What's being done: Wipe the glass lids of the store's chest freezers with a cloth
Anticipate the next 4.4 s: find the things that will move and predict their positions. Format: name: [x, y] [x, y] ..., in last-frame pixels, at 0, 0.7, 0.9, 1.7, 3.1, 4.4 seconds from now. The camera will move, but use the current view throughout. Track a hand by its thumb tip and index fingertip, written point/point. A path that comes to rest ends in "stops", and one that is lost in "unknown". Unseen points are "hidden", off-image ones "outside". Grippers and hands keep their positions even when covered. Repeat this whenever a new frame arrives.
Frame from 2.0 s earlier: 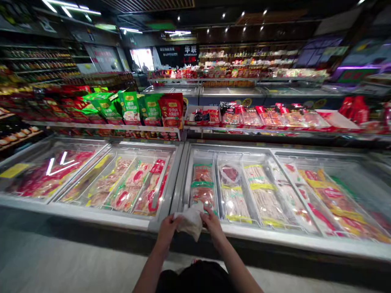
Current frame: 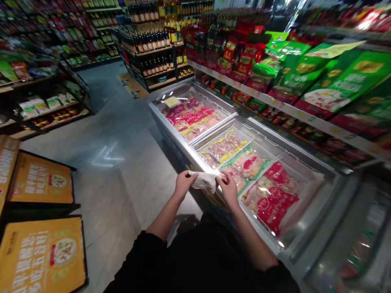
white cloth: [205, 181] [178, 105] [178, 95] [178, 87] [190, 89] [193, 89]
left hand: [198, 174]/[194, 179] [172, 104]/[171, 104] [172, 93]/[172, 95] [175, 76]/[177, 79] [183, 87]/[187, 84] [183, 88]/[187, 84]
right hand: [216, 177]/[217, 172] [186, 106]/[187, 109] [185, 97]/[186, 99] [180, 84]/[181, 88] [185, 90]/[188, 90] [189, 89]/[192, 88]

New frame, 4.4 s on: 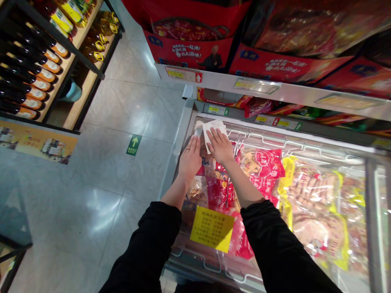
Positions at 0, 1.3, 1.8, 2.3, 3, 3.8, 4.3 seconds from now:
white cloth: [215, 135] [225, 137] [224, 136] [224, 135] [232, 136] [239, 134] [240, 140]
left hand: [197, 155]/[201, 137] [197, 155]/[201, 137] [197, 154]/[200, 138] [197, 154]/[200, 139] [197, 154]/[201, 138] [197, 154]/[200, 138] [201, 159]/[208, 142]
right hand: [208, 142]/[207, 131] [216, 144]/[216, 132] [216, 144]/[216, 132] [218, 142]/[218, 130] [224, 143]/[225, 131] [229, 140]/[232, 128] [231, 145]/[233, 132]

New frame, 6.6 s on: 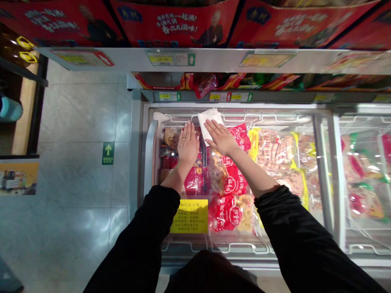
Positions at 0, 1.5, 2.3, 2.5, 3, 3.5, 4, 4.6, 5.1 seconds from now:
white cloth: [211, 125] [223, 122] [231, 118] [224, 115] [238, 118] [237, 119] [236, 119] [243, 122] [241, 120]
left hand: [196, 137]/[193, 124] [195, 137]/[193, 124] [193, 136]/[193, 122] [194, 136]/[193, 122] [195, 138]/[192, 125] [198, 142]/[194, 128] [222, 146]/[219, 133] [222, 147]/[221, 131] [219, 146]/[217, 132]
right hand: [205, 139]/[204, 124] [216, 135]/[216, 119] [220, 129]/[220, 115] [213, 125]/[213, 111] [228, 128]/[230, 115] [230, 132]/[230, 119] [229, 132]/[227, 119] [235, 133]/[231, 119] [233, 131]/[228, 117]

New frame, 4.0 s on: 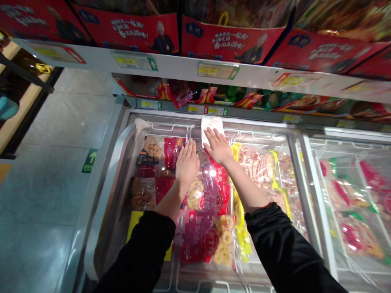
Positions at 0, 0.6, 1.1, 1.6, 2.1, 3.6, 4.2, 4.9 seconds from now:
white cloth: [213, 130] [219, 133] [217, 131] [222, 128] [232, 132] [234, 129] [238, 129] [238, 130]
right hand: [205, 142]/[205, 130] [210, 143]/[208, 130] [208, 141]/[205, 128] [214, 136]/[211, 124] [223, 142]/[220, 129] [223, 135]/[223, 123] [227, 135]/[228, 123] [227, 139]/[225, 126]

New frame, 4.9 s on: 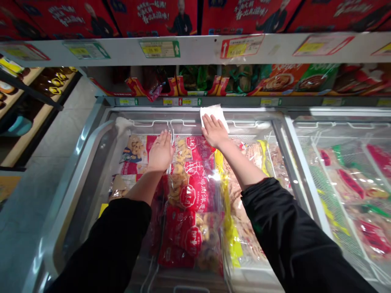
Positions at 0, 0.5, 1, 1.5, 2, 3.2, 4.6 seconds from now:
white cloth: [213, 119] [223, 121] [234, 124] [222, 125] [220, 118] [228, 121] [238, 122]
left hand: [170, 146]/[171, 134] [194, 149]/[199, 136] [200, 148]/[203, 134] stops
right hand: [202, 129]/[202, 117] [213, 129]/[214, 117] [223, 132]/[222, 121] [215, 135]/[211, 124] [209, 126]/[207, 117] [217, 126]/[218, 115] [226, 129]/[223, 118]

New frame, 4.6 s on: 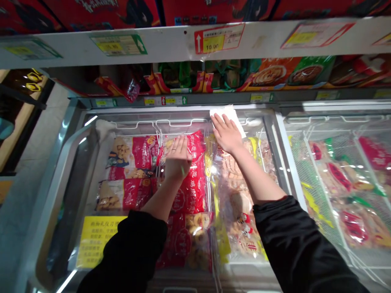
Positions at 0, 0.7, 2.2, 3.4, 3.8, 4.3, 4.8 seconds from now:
white cloth: [226, 121] [235, 124] [244, 120] [259, 120] [272, 123] [269, 122] [254, 115]
left hand: [185, 153]/[188, 134] [186, 152]/[188, 135] [216, 144]/[216, 130] [215, 145]/[218, 127] stops
right hand: [214, 129]/[211, 116] [222, 133]/[219, 120] [234, 127]/[231, 114] [246, 123]/[244, 108] [260, 129]/[257, 115] [259, 130]/[251, 116] [247, 126]/[239, 112]

